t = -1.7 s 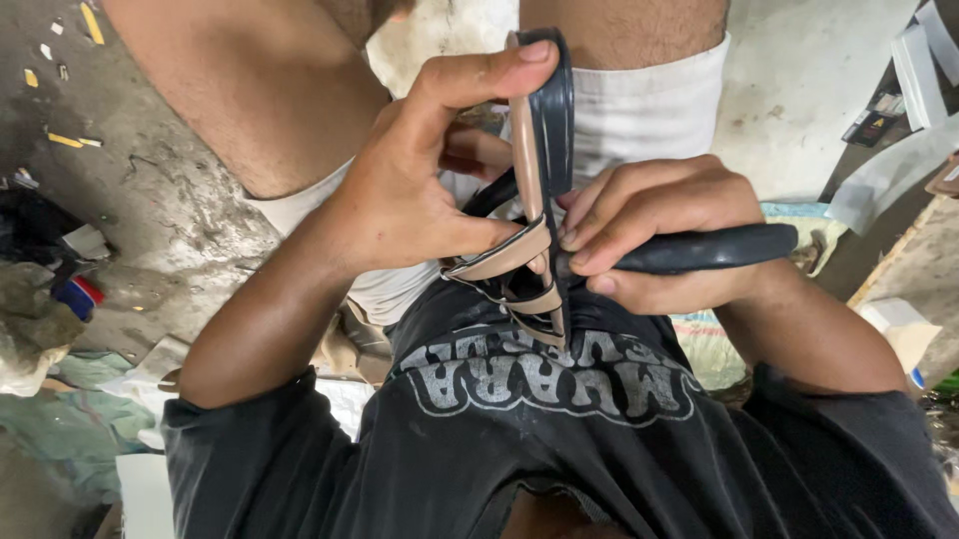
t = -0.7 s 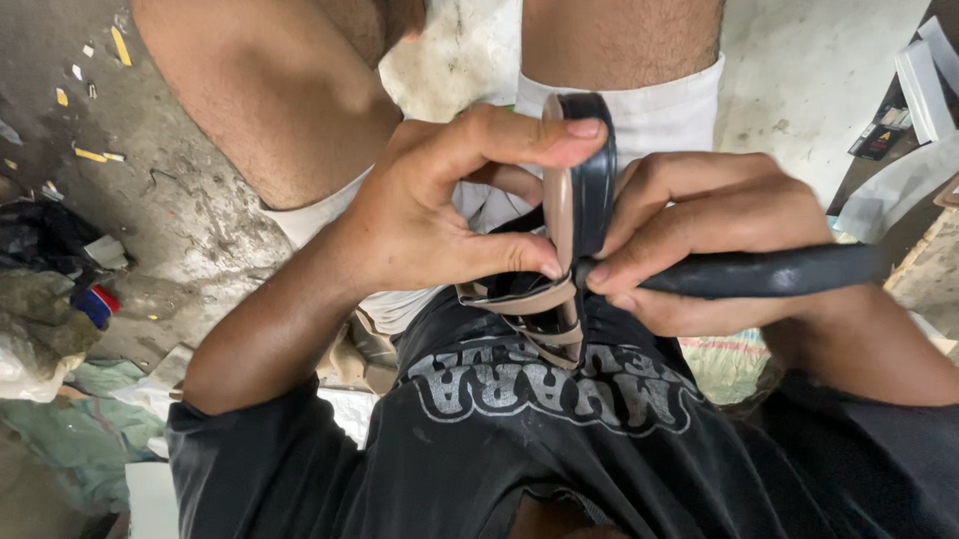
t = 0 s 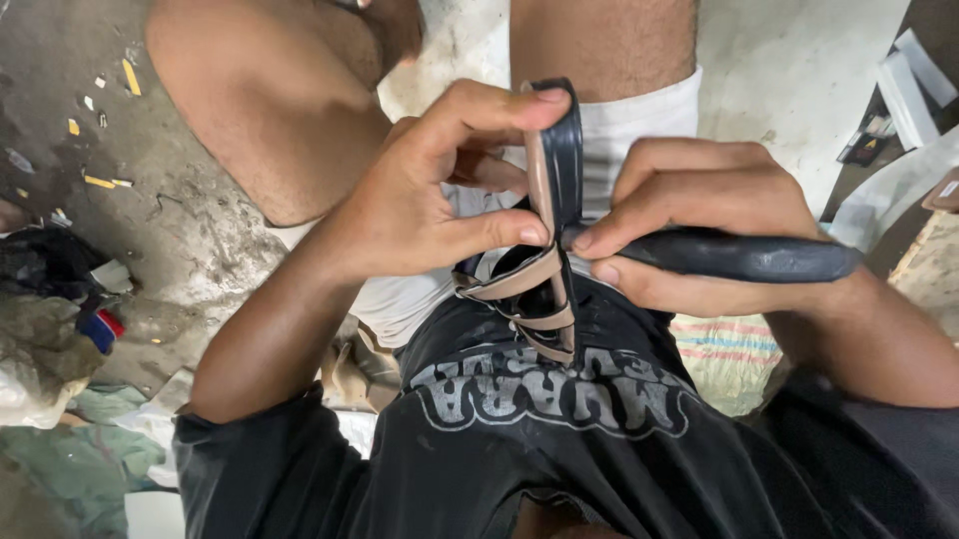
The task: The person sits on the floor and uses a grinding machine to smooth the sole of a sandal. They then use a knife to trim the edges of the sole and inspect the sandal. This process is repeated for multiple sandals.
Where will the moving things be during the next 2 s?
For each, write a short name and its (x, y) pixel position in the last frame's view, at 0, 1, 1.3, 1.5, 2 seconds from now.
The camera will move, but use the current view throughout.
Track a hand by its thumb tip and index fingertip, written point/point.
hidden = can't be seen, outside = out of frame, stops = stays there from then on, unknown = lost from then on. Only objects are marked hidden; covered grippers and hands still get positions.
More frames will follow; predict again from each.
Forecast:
tan strappy sandal with black sole: (548, 232) (549, 139) (573, 147) (584, 163) (582, 154)
black claw hammer: (704, 253) (660, 241) stops
left hand: (536, 235)/(538, 120) (445, 150)/(443, 94) (466, 163)/(465, 108) (497, 189)/(522, 97) (542, 180)/(578, 112)
right hand: (621, 270)/(607, 248) (712, 183)/(732, 135) (728, 187)/(756, 134) (771, 156)/(760, 123) (761, 99)/(719, 119)

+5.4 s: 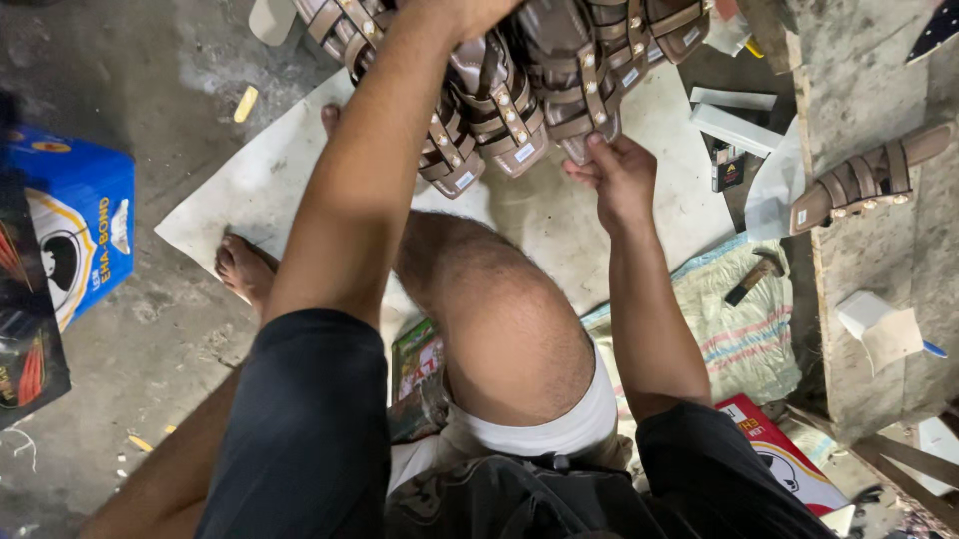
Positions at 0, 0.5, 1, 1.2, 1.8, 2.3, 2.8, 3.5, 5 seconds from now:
tan strappy sandal with black sole: (569, 67) (484, 56) hidden hidden hidden hidden hidden hidden hidden
right hand: (595, 141)/(586, 140) (538, 126)/(545, 139) outside outside outside outside outside outside outside

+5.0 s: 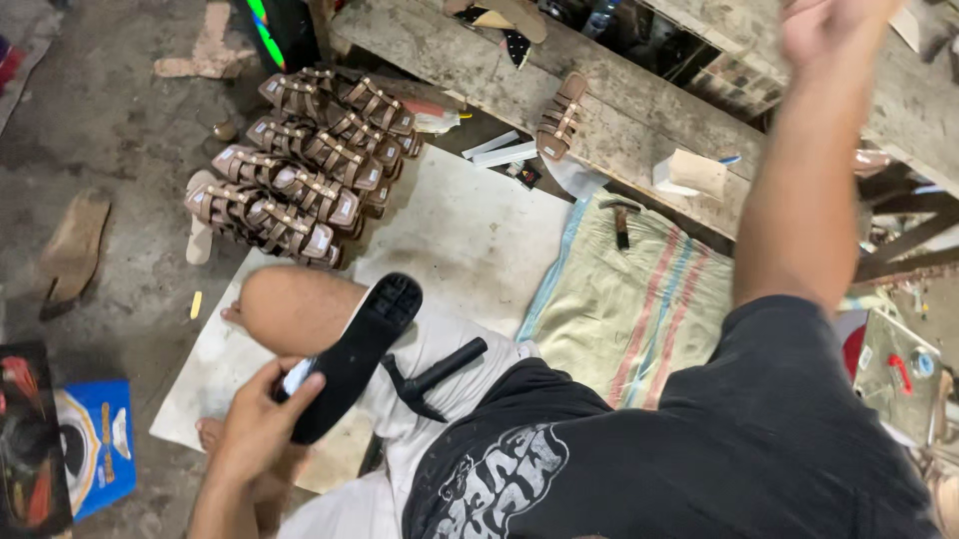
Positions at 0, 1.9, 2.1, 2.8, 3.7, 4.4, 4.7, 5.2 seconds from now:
black rubber sole with heel: (351, 356) (336, 347) (336, 347) (336, 347) (448, 205) (409, 454) (405, 451) (413, 457)
tan strappy sandal upper with studs: hidden hidden outside (154, 491) (308, 514) outside outside outside
left hand: (317, 380)/(312, 368) outside outside outside (264, 528)/(230, 528) outside/(246, 534) outside/(251, 532) outside/(249, 529)

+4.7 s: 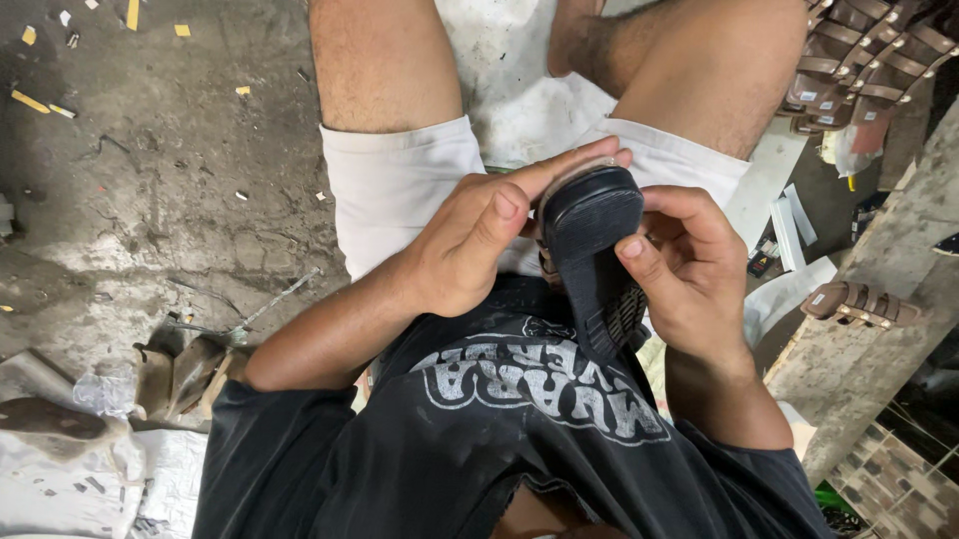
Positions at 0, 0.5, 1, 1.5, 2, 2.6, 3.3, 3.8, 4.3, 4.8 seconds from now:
black rubber sole with heel: (599, 258) (585, 263) (572, 272) (652, 200) (604, 206) (600, 206) (604, 211) (576, 190) (546, 200) (540, 147)
tan strappy sandal upper with studs: (557, 195) (560, 186) (550, 189) (657, 140) (595, 147) (614, 133) (608, 167) (599, 137) (565, 146) (544, 184)
left hand: (502, 201)/(602, 148) (592, 240)/(602, 144) (585, 237)/(595, 157) (540, 276)/(530, 167) (582, 249)/(563, 225) (595, 189)/(579, 173) (616, 220)/(625, 156) (571, 175)/(581, 126) (539, 168)/(554, 131) (417, 115)/(378, 70)
right hand: (625, 244)/(637, 201) (613, 248)/(622, 202) (609, 252)/(616, 196) (757, 164)/(777, 146) (661, 153)/(677, 127) (659, 153)/(702, 133) (648, 190)/(664, 172) (654, 175)/(678, 147) (623, 171)/(670, 138) (631, 200)/(669, 162)

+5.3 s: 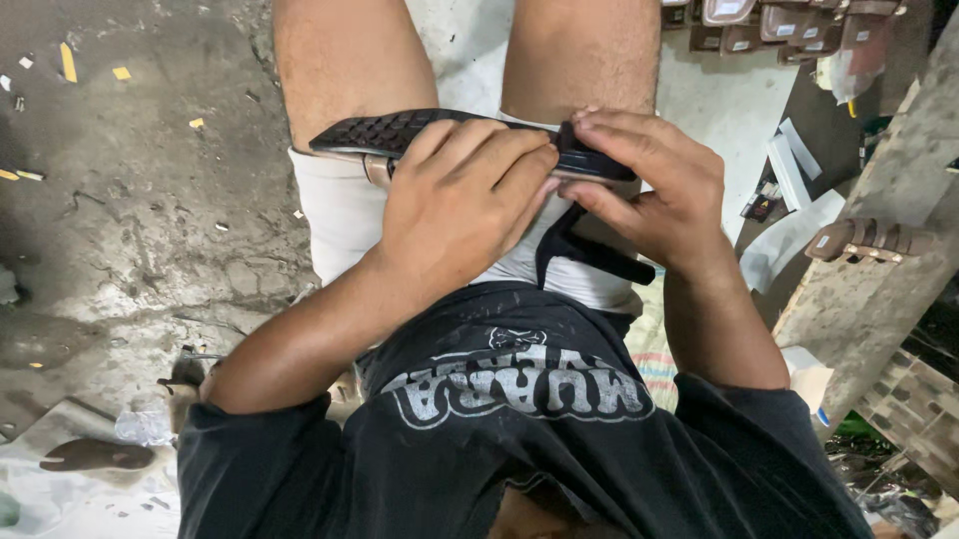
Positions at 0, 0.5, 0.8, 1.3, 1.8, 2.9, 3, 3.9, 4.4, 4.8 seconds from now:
black rubber sole with heel: (472, 138) (510, 139) (522, 157) (688, 220) (645, 222) (544, 185) (520, 208) hidden hidden hidden
tan strappy sandal upper with studs: (457, 165) (501, 150) (523, 172) (688, 251) (612, 337) (518, 238) (500, 237) (543, 85) (491, 126) (491, 154)
left hand: (549, 186)/(548, 154) (577, 184)/(549, 163) (571, 190)/(546, 155) (686, 295)/(748, 219) (566, 320)/(551, 248) (500, 243)/(500, 191) (485, 250)/(481, 196) (472, 220)/(492, 129) (403, 124)/(463, 102) (439, 115)/(472, 117)
right hand: (559, 185)/(583, 132) (611, 189)/(619, 146) (638, 186)/(633, 145) (830, 332)/(850, 231) (617, 363)/(621, 281) (524, 229)/(541, 210) (537, 241)/(548, 199) (592, 201)/(587, 130) (554, 171)/(547, 159) (554, 161)/(558, 175)

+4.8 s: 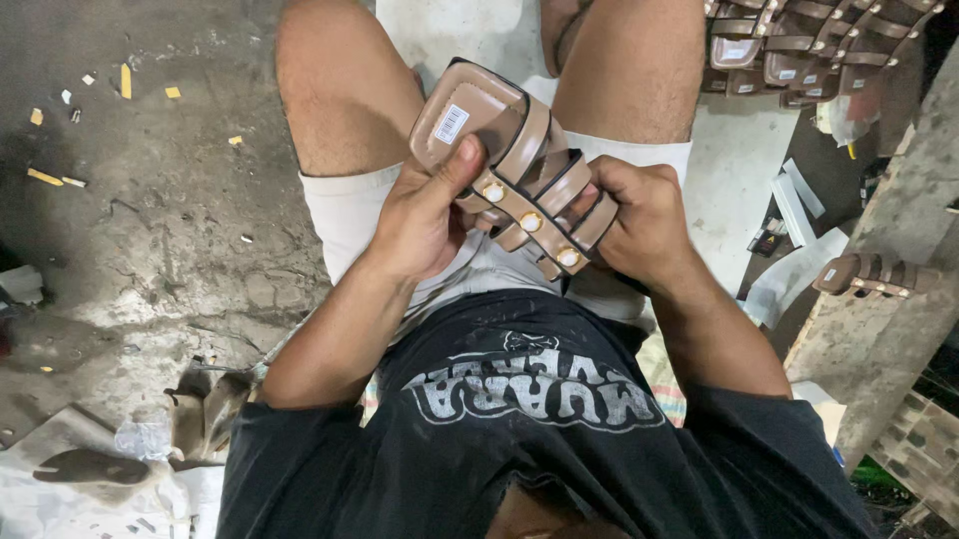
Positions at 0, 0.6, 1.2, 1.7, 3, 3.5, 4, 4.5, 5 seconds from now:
black claw hammer: (609, 277) (609, 277) (609, 277) (609, 277) (616, 293) (589, 319) (593, 295) (601, 250) (603, 245)
black rubber sole with heel: hidden hidden hidden hidden (509, 204) (522, 219) stops
tan strappy sandal upper with studs: (515, 172) (530, 143) (549, 147) (544, 140) (488, 198) (498, 214) (498, 215) (501, 206) (493, 205)
left hand: (471, 136)/(499, 139) (512, 180)/(520, 153) (494, 124)/(506, 107) (512, 115)/(521, 84) (485, 292)/(476, 113) (495, 292)/(496, 134) (493, 285)/(502, 140) (504, 240)/(509, 112) (503, 251)/(485, 76)
right hand: (572, 180)/(576, 193) (583, 174)/(592, 174) (642, 186)/(637, 164) (615, 156)/(624, 172) (560, 284)/(560, 269) (537, 301)/(539, 290) (533, 287)/(536, 275) (545, 251)/(545, 239) (545, 247)/(545, 233)

